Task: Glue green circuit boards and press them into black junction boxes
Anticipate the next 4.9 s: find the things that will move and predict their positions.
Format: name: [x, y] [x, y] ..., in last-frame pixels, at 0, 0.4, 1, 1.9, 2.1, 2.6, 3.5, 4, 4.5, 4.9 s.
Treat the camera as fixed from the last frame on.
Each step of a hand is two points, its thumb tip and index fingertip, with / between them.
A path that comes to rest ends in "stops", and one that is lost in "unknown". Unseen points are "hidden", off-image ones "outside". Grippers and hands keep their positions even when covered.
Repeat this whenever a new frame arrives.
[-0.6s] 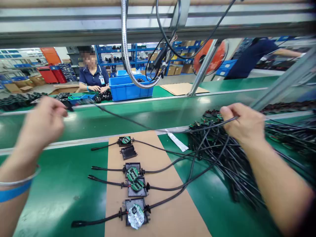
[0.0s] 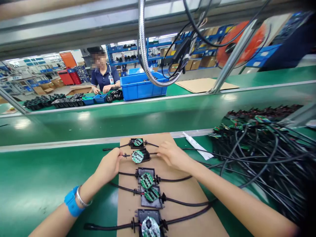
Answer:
white glue tube: [198, 147] [198, 147] [198, 147] [198, 147] [198, 147] [198, 147] [145, 138] [147, 144] [135, 132] [136, 124]
left hand: [120, 156]/[122, 158] [128, 159]/[128, 158] [135, 181]/[138, 176] [130, 196]/[131, 200] [128, 194]/[128, 199] [132, 185]/[132, 184] [145, 149]/[144, 154] [147, 153]/[147, 163] [127, 134]/[135, 145] [137, 159]/[141, 150]
right hand: [157, 153]/[156, 155] [160, 153]/[157, 154] [156, 175]/[152, 174] [168, 193]/[169, 199] [166, 192]/[168, 198] [182, 127]/[183, 127] [144, 143]/[147, 149] [145, 144]/[145, 150] [130, 130]/[125, 126] [129, 113]/[132, 121]

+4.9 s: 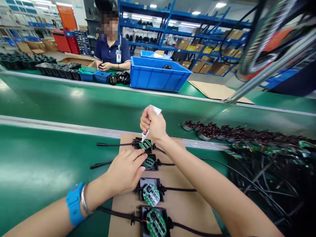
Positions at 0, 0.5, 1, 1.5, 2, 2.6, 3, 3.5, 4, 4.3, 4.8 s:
white glue tube: [151, 122] [144, 125] [150, 129] [153, 128] [159, 126] [150, 142] [156, 146] [158, 143] [174, 147] [169, 171] [166, 185]
left hand: [143, 168]/[148, 157] [143, 169]/[148, 157] [143, 169]/[147, 157] [143, 169]/[146, 157] [144, 174]/[148, 165] [145, 194]/[152, 179] [144, 193]/[152, 180] [144, 193]/[152, 180] [145, 201]/[153, 187] outside/[153, 220] outside/[150, 218]
right hand: [149, 105]/[147, 117] [142, 109]/[143, 121] [148, 113]/[148, 125] [153, 111]/[152, 123] [163, 109]/[159, 122] [148, 127]/[150, 139] [155, 130]/[158, 144] [157, 127]/[158, 140] [179, 131]/[174, 146] [169, 157]/[166, 172] [165, 172]/[162, 187]

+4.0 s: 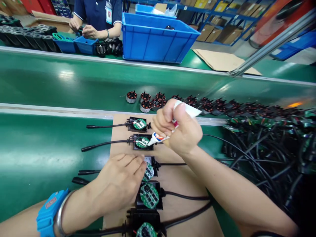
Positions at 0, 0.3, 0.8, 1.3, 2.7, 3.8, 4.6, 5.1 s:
white glue tube: [173, 123] [164, 152] [160, 168] [166, 163] [173, 224] hidden hidden hidden
left hand: [139, 178]/[148, 164] [133, 216]/[147, 193] [129, 210]/[144, 190] [129, 210]/[144, 191] outside/[151, 226] outside outside outside
right hand: [181, 102]/[172, 122] [166, 136]/[161, 152] [160, 153]/[156, 167] [168, 147]/[164, 162] [183, 209]/[176, 218] unknown

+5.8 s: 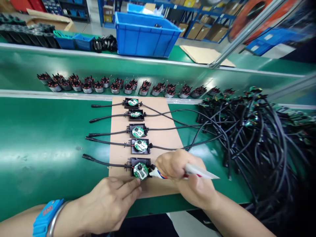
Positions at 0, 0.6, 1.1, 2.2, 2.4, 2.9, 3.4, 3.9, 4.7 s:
white glue tube: [183, 172] [158, 129] [194, 105] [193, 111] stops
green circuit board with cables: [141, 171] [141, 171] [141, 171] [144, 169] [141, 168] [137, 164] [137, 164] [138, 164] [141, 164]
left hand: [127, 204]/[144, 192] [175, 132]/[162, 130] [134, 140]/[135, 140] [130, 169]/[127, 176] [130, 167]/[127, 173] [125, 166]/[128, 167] [125, 164]/[128, 163] [121, 167]/[124, 171] [134, 176]/[140, 175]
right hand: [194, 182]/[184, 181] [170, 143]/[170, 125] [193, 86]/[194, 85] [164, 181]/[165, 188] [160, 178]/[160, 184] [150, 176]/[142, 168] [148, 176]/[139, 165] [149, 175]/[144, 173] [155, 175]/[158, 182]

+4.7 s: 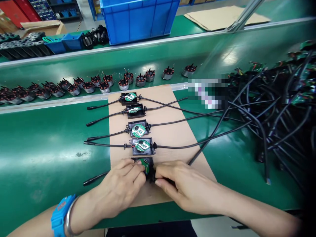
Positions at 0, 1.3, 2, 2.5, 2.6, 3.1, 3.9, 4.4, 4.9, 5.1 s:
left hand: [136, 181]/[144, 179] [137, 185]/[153, 170] [128, 145]/[128, 146] [126, 145]/[129, 144] [126, 145]/[129, 142] [125, 149]/[131, 146] [135, 151]/[143, 148] [137, 155]/[148, 151] [136, 156]/[152, 145] [139, 156]/[152, 145]
right hand: [161, 179]/[165, 187] [163, 165]/[156, 170] [162, 157]/[159, 160] [150, 153]/[148, 150] [149, 153]/[146, 149] [151, 153]/[147, 152] [165, 154]/[163, 155] [162, 146]/[161, 151] [161, 143]/[160, 148] [160, 142]/[159, 149]

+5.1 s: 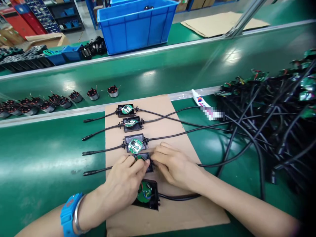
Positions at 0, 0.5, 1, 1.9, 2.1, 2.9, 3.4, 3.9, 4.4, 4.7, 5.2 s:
green circuit board with cables: [135, 145] [136, 148] [138, 145] [134, 141] [134, 141] [135, 142] [136, 141] [138, 141] [137, 143] [136, 154] [136, 154]
green circuit board with cables: [140, 160] [140, 170] stops
left hand: [136, 176]/[149, 162] [116, 148]/[118, 146] [121, 146]/[125, 146] [121, 143]/[125, 142] [120, 144]/[123, 145] [123, 151]/[131, 141] [129, 151]/[136, 151] [130, 154]/[141, 144] [131, 159]/[142, 148] [118, 135]/[124, 130] [119, 128]/[120, 129]
right hand: [158, 160]/[156, 168] [155, 141]/[151, 140] [156, 151]/[158, 157] [143, 146]/[137, 141] [141, 147]/[137, 142] [149, 148]/[140, 143] [149, 138]/[151, 145] [154, 139]/[153, 142] [150, 141]/[149, 146] [150, 125]/[145, 124] [144, 126]/[148, 130]

